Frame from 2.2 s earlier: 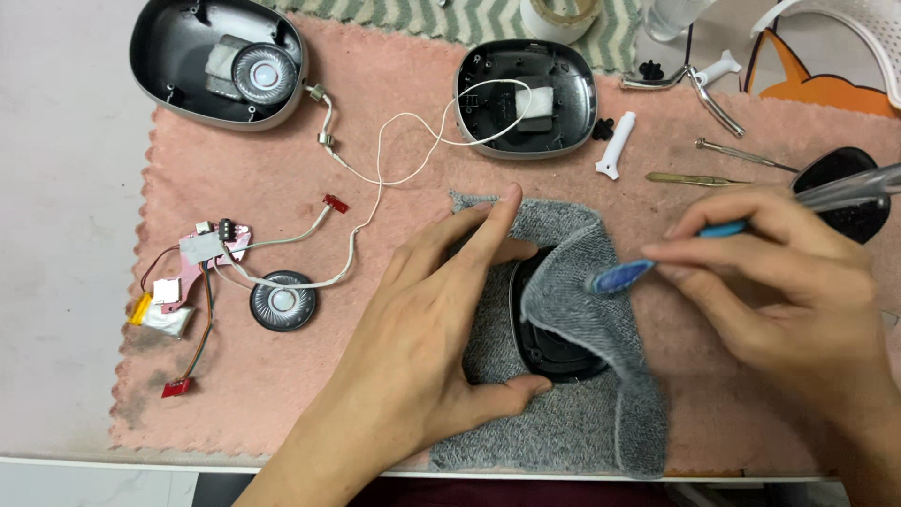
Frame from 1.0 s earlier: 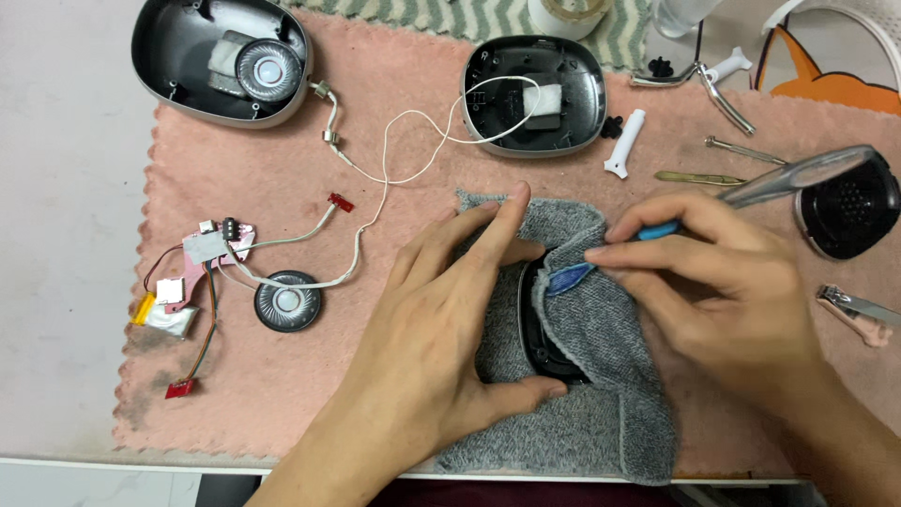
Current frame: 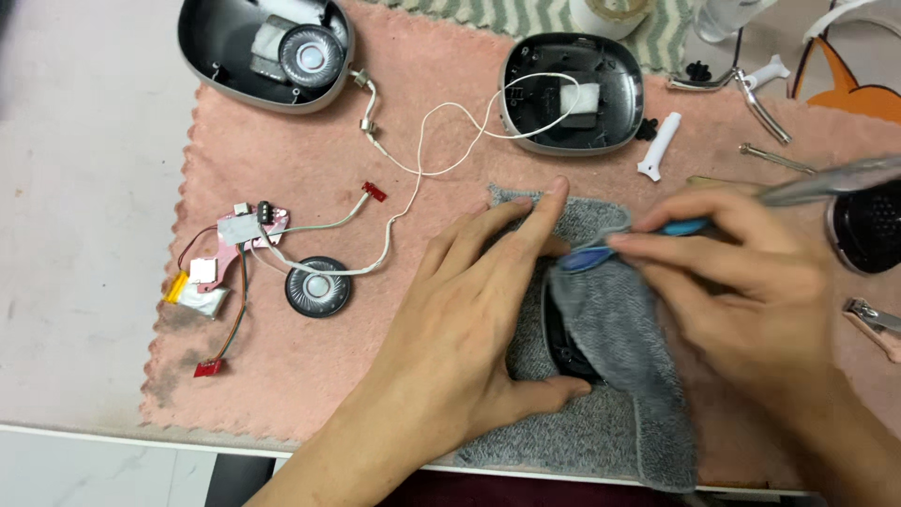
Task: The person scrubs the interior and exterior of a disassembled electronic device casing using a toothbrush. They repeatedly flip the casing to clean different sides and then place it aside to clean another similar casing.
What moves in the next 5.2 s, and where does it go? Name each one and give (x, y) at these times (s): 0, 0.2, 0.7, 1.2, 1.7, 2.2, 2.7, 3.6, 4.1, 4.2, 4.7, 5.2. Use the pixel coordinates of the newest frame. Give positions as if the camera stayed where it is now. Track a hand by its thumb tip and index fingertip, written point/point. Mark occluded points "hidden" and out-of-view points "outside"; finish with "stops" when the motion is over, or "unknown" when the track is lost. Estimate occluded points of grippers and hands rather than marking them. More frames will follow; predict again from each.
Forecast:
blue and clear toothbrush: (725, 214) (774, 215) (789, 220) (810, 229) (818, 172) (797, 224) (861, 248) (867, 247) (834, 239) (805, 256) (807, 245) (835, 246)
gray cloth: (591, 345) (591, 340) (593, 341) (594, 343) (608, 339) (598, 346) (606, 335) (604, 340) stops
black and silver perforated casing: (580, 321) (587, 312) (599, 310) (612, 307) (630, 306) (628, 307) (639, 298) (632, 317) (620, 312) (618, 313) (616, 312) (599, 316)
left hand: (583, 403)/(557, 190) (584, 399)/(557, 192) (584, 399)/(569, 193) (585, 393)/(575, 201) (593, 388)/(580, 207) (595, 388)/(579, 205) (625, 365)/(586, 230) (634, 401)/(610, 213) (593, 378)/(603, 198) (597, 377)/(602, 197) (596, 374)/(600, 204) (618, 432)/(591, 223)
right hand: (631, 245)/(617, 233) (693, 240)/(684, 220) (707, 251)/(693, 240) (702, 298)/(683, 290) (699, 237)/(685, 243) (692, 307)/(676, 300) (734, 300)/(722, 290) (723, 288)/(720, 272) (704, 274)/(681, 276) (691, 316)/(667, 317) (679, 302)/(664, 292) (693, 298)/(685, 275)

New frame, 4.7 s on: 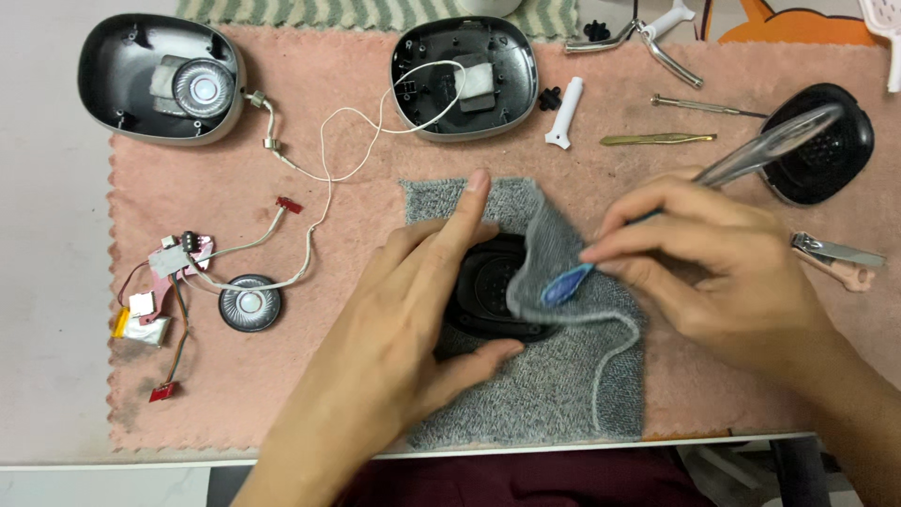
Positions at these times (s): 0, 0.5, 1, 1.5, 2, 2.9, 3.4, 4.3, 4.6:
blue and clear toothbrush: (686, 192) (710, 188) (692, 207) (805, 177) (718, 280) (742, 338) stops
black and silver perforated casing: (501, 287) (487, 291) (477, 288) (482, 290) (508, 321) (743, 334) outside outside outside
black perforated casing: (816, 144) (816, 144) (816, 144) (816, 144) (816, 144) (816, 144) (816, 144) (831, 140) (885, 145)
left hand: (519, 348)/(475, 186) (551, 400)/(464, 206) (499, 375)/(435, 175) (494, 375)/(435, 174) (521, 426)/(392, 196) (646, 371)/(686, 331) (552, 361)/(567, 302) (479, 349)/(492, 279) (482, 349)/(489, 278)
right hand: (600, 265)/(584, 258) (614, 259)/(601, 238) (598, 258)/(582, 251) (727, 177)/(714, 170) (648, 288)/(645, 269) (720, 411)/(886, 336) outside (795, 208)/(893, 82) (837, 216)/outside

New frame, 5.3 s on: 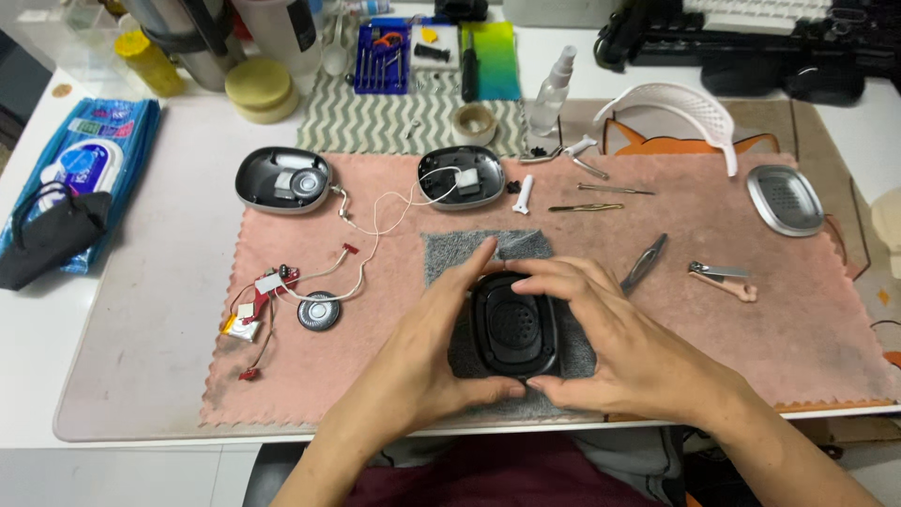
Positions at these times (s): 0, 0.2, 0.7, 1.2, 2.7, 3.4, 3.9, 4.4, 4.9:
blue and clear toothbrush: (619, 290) (619, 290) (654, 275) (713, 290) (627, 258) (583, 242) (589, 242) (528, 218) (499, 205)
gray cloth: (510, 327) (510, 327) (510, 327) (521, 343) (521, 316) stops
black perforated casing: (514, 325) (491, 320) (481, 319) (481, 320) (514, 312) (514, 309) (514, 309) (515, 318) (514, 317)
left hand: (523, 391)/(489, 244) (499, 379)/(463, 238) (490, 372)/(463, 241) (486, 378)/(462, 243) (510, 366)/(475, 231) (508, 359)/(472, 233) (505, 358)/(471, 232) (505, 366)/(471, 237) (509, 378)/(449, 226)
right hand: (537, 388)/(515, 290) (531, 378)/(520, 267) (618, 278)/(628, 265) (665, 320)/(697, 269) (582, 288)/(556, 272) (529, 284)/(527, 284) (546, 299)/(540, 297) (502, 289)/(494, 284) (482, 269)/(484, 275)

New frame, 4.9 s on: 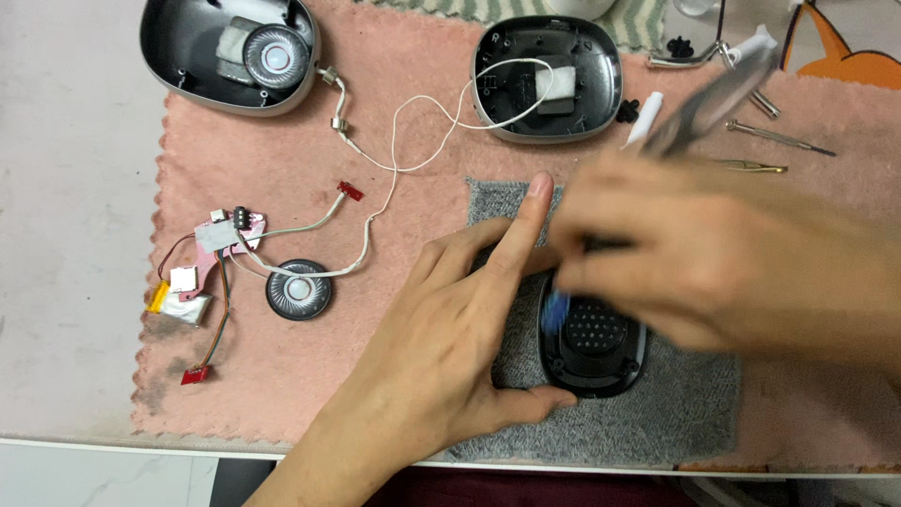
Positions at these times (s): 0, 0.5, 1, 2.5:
blue and clear toothbrush: (641, 172) (678, 158) (722, 164) (799, 186)
black perforated casing: (593, 330) (595, 328) (597, 327) (610, 322)
right hand: (579, 279)/(571, 277) (596, 263)/(582, 256) (610, 254)/(593, 234) (672, 243)/(664, 245)

